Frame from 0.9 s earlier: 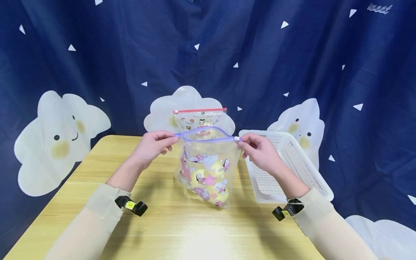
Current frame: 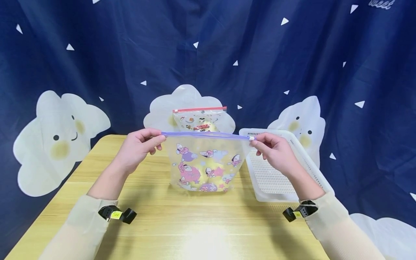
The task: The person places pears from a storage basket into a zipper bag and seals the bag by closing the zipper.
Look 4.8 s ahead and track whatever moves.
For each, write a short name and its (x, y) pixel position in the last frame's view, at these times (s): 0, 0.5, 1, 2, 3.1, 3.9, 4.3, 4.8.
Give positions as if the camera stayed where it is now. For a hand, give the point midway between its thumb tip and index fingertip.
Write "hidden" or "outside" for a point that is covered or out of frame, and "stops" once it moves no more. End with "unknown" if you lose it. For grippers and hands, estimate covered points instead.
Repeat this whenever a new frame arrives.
left hand: (163, 138) (159, 138) (167, 130) (240, 142) (216, 142) (176, 140) (162, 140) (163, 146)
right hand: (251, 144) (249, 145) (244, 146) (242, 146) (244, 147) stops

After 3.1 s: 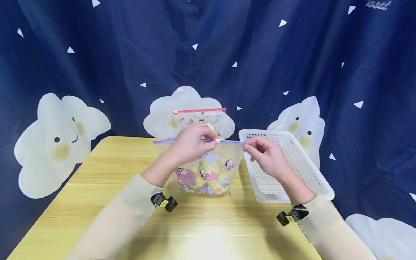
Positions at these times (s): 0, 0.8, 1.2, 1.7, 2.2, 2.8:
clear cartoon-print bag with purple zipper: (204, 168) (204, 167) (204, 167) (204, 166) (203, 162) (204, 146)
left hand: (215, 142) (176, 141) (162, 141) (162, 147) (164, 141) (171, 128)
right hand: (243, 148) (244, 147) (245, 147) (246, 147) (241, 146) (237, 131)

